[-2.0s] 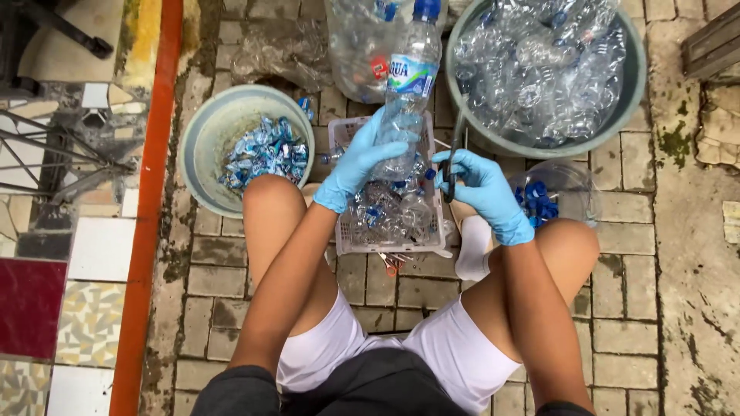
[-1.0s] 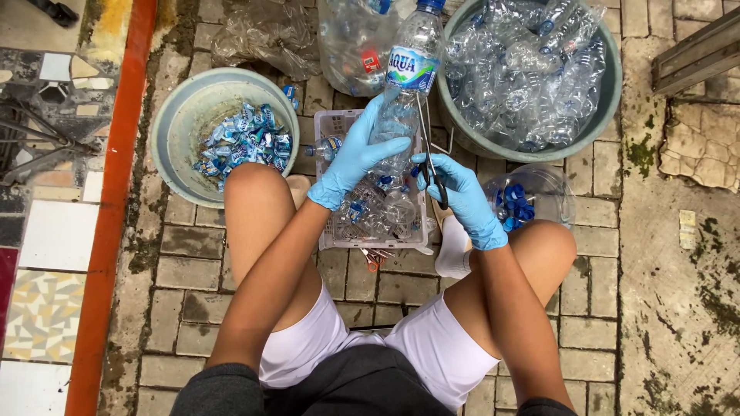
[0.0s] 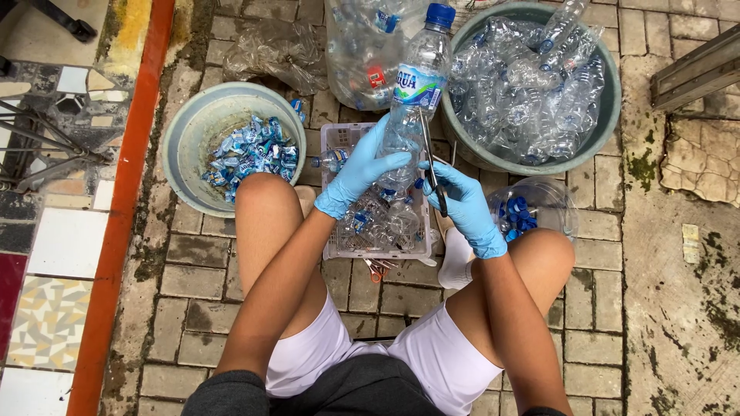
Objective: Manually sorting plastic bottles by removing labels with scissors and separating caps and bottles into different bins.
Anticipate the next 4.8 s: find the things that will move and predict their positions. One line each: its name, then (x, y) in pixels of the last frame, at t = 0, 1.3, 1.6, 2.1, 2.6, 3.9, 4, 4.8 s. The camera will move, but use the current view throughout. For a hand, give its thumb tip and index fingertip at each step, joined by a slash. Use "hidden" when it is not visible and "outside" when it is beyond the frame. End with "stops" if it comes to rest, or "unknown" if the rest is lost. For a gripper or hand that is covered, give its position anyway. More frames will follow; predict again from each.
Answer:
blue bottle cap: (439, 16) (439, 13) (439, 13) (438, 14) (442, 12) (449, 24) (452, 25) (434, 7)
left hand: (414, 158)/(402, 107) (413, 151)/(391, 85) (415, 151)/(392, 85) (416, 150)/(393, 86) (416, 150)/(394, 84) (417, 153)/(396, 89) (419, 155)/(399, 90) (414, 146)/(388, 81)

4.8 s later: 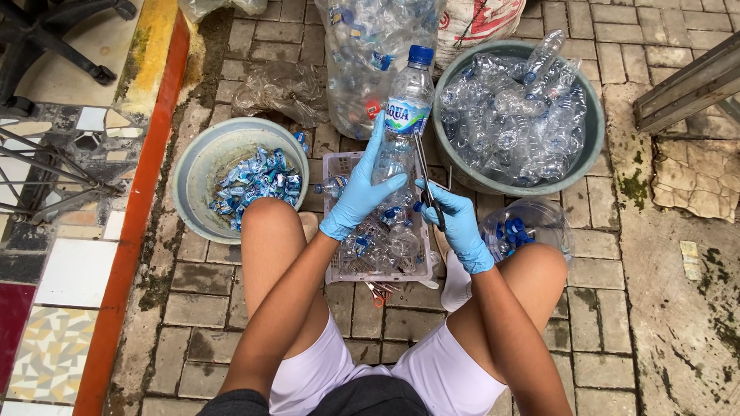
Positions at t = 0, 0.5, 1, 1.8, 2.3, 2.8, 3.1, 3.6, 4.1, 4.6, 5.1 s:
clear AQUA plastic bottle: (401, 133) (407, 135) (406, 134) (407, 137) (406, 138) (407, 137) (408, 139) (406, 147) (407, 146) (410, 147) (420, 159)
blue AQUA label: (406, 118) (412, 122) (411, 122) (412, 126) (411, 126) (411, 129) (412, 131) (413, 134) (414, 133) (417, 135) (426, 152)
blue bottle cap: (421, 54) (431, 60) (430, 59) (435, 66) (433, 66) (434, 69) (434, 71) (438, 76) (440, 75) (443, 79) (460, 102)
left hand: (408, 172)/(383, 116) (412, 176)/(390, 118) (411, 175)/(390, 116) (410, 181)/(392, 122) (407, 182)/(391, 123) (409, 183)/(392, 123) (410, 184)/(393, 126) (409, 186)/(394, 128) (408, 187)/(394, 128) (411, 189)/(397, 128) (414, 204)/(408, 142)

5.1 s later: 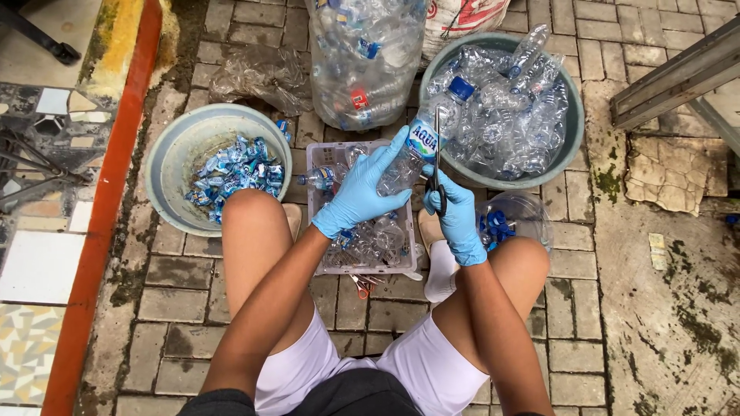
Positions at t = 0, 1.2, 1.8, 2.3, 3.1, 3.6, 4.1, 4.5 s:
clear AQUA plastic bottle: (419, 147) hidden (385, 157) (421, 166) (416, 184) (416, 200) (418, 206) (427, 194)
black-handled scissors: (437, 168) (405, 288) (410, 281) stops
blue AQUA label: (425, 140) hidden hidden (435, 152) (432, 172) (431, 184) (427, 194) (438, 194)
blue bottle cap: (461, 88) hidden hidden hidden hidden (458, 199) (466, 208) (486, 182)
left hand: (411, 193)/(407, 129) (358, 149)/(350, 140) (388, 170)/(383, 136) (408, 188)/(425, 146) (394, 199)/(413, 153) (378, 212)/(411, 179) (380, 222)/(412, 184) (385, 220)/(418, 178)
right hand: (433, 196)/(434, 169) (416, 298)/(414, 294) (413, 199)/(408, 196) (435, 166)/(440, 176) (445, 164)/(436, 168) (440, 165)/(432, 172) (446, 165)/(437, 172) (454, 162)/(437, 169)

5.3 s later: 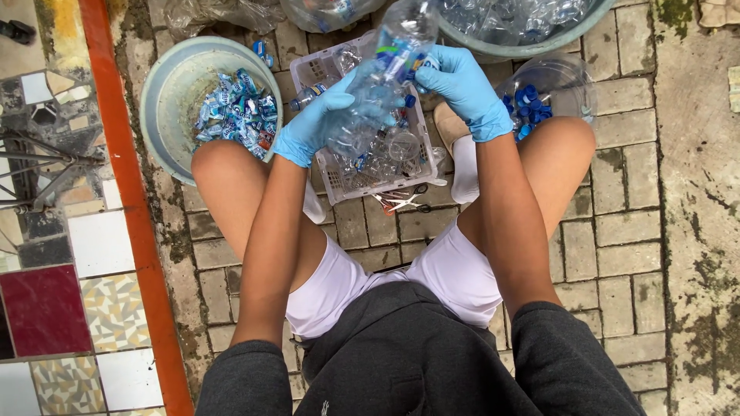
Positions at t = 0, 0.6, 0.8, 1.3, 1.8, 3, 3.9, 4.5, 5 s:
clear AQUA plastic bottle: (382, 75) (359, 79) (360, 78) (353, 75) (343, 53) (325, 63) (220, 67) (143, 85) (149, 83)
blue AQUA label: (400, 58) (385, 61) (389, 62) (394, 60) (397, 63) (436, 59) (262, 92) (194, 104) (208, 118)
blue bottle cap: hidden hidden hidden hidden hidden hidden (201, 4) (105, 28) (108, 28)
left hand: (347, 102)/(383, 59) (357, 80)/(368, 58) (360, 79)/(370, 59) (356, 76)/(361, 56) (359, 80)/(331, 43) (335, 85)/(295, 50) (248, 106)/(188, 74) (173, 117)/(130, 96) (183, 119)/(138, 97)
right hand: (418, 74)/(410, 64) (418, 77)/(415, 80) (422, 75)/(416, 72) (442, 71)/(435, 70) (446, 63)/(436, 64) (478, 59)/(467, 61) (312, 118)/(320, 127) (201, 119)/(206, 119) (223, 112)/(241, 114)

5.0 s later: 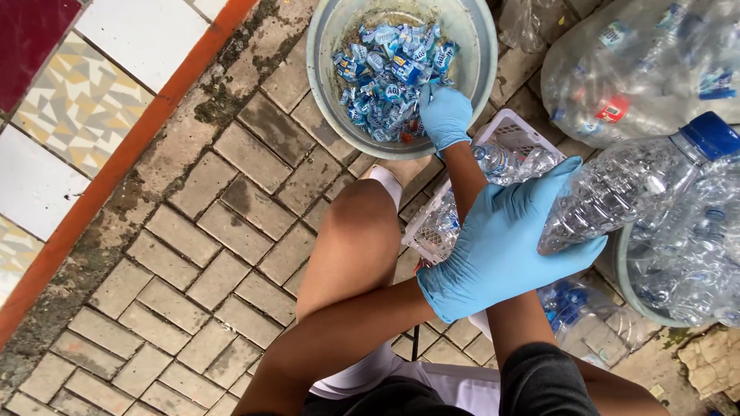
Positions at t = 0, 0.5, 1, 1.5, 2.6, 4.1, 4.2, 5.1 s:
clear AQUA plastic bottle: (624, 191) (659, 209) (718, 291) (654, 308) (630, 352) (625, 287) (633, 287) outside
blue bottle cap: (709, 138) outside outside hidden (703, 347) hidden hidden hidden
left hand: (592, 243)/(569, 158) (634, 257)/(619, 175) (683, 330)/(693, 270) (618, 311)/(679, 292) (649, 349)/(638, 351) (648, 298)/(642, 269) (657, 301)/(651, 271) (649, 266)/(636, 244)
right hand: (428, 85)/(433, 101) (477, 117)/(479, 96) (720, 266)/(675, 265) (707, 281)/(668, 308) (710, 325)/(693, 325) (642, 337)/(628, 319) (639, 336)/(623, 316) outside

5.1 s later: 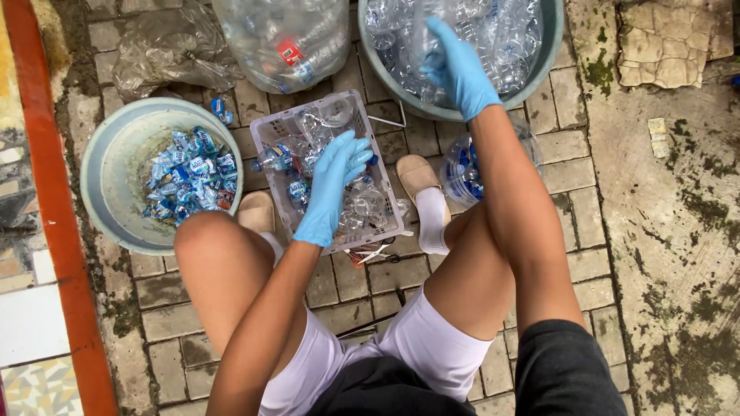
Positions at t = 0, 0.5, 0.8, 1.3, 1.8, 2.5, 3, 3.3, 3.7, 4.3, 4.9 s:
clear AQUA plastic bottle: (432, 40) (478, 30) hidden hidden hidden hidden hidden hidden hidden hidden hidden
black-handled scissors: (379, 250) (379, 250) (379, 250) (379, 250) (379, 250) (379, 250) (382, 245) (384, 242) (386, 238) (417, 206) (385, 182)
clear bottle with blue and yellow label: (330, 144) (330, 144) (330, 144) (330, 144) (330, 144) (330, 144) (339, 134) (334, 125) (329, 130) (234, 136) (275, 196)
left hand: (349, 146)/(354, 132) (355, 143)/(361, 132) (366, 147)/(369, 135) (367, 161)/(367, 155) (344, 180)/(341, 169) (340, 153)/(356, 140) (341, 138)/(334, 129) (335, 144)/(336, 111) (334, 125)/(336, 118) (264, 100)/(266, 67) (261, 116)/(269, 91)
right hand: (428, 26)/(417, 40) (500, 1)/(483, 6) (509, 8)/(492, 16) (509, 22)/(490, 33) (439, 75)/(442, 89) (392, 257)/(398, 254) (387, 223)/(384, 214) (392, 225)/(390, 219) (390, 231)/(393, 232) (426, 218)/(419, 212) (386, 199)/(372, 169)

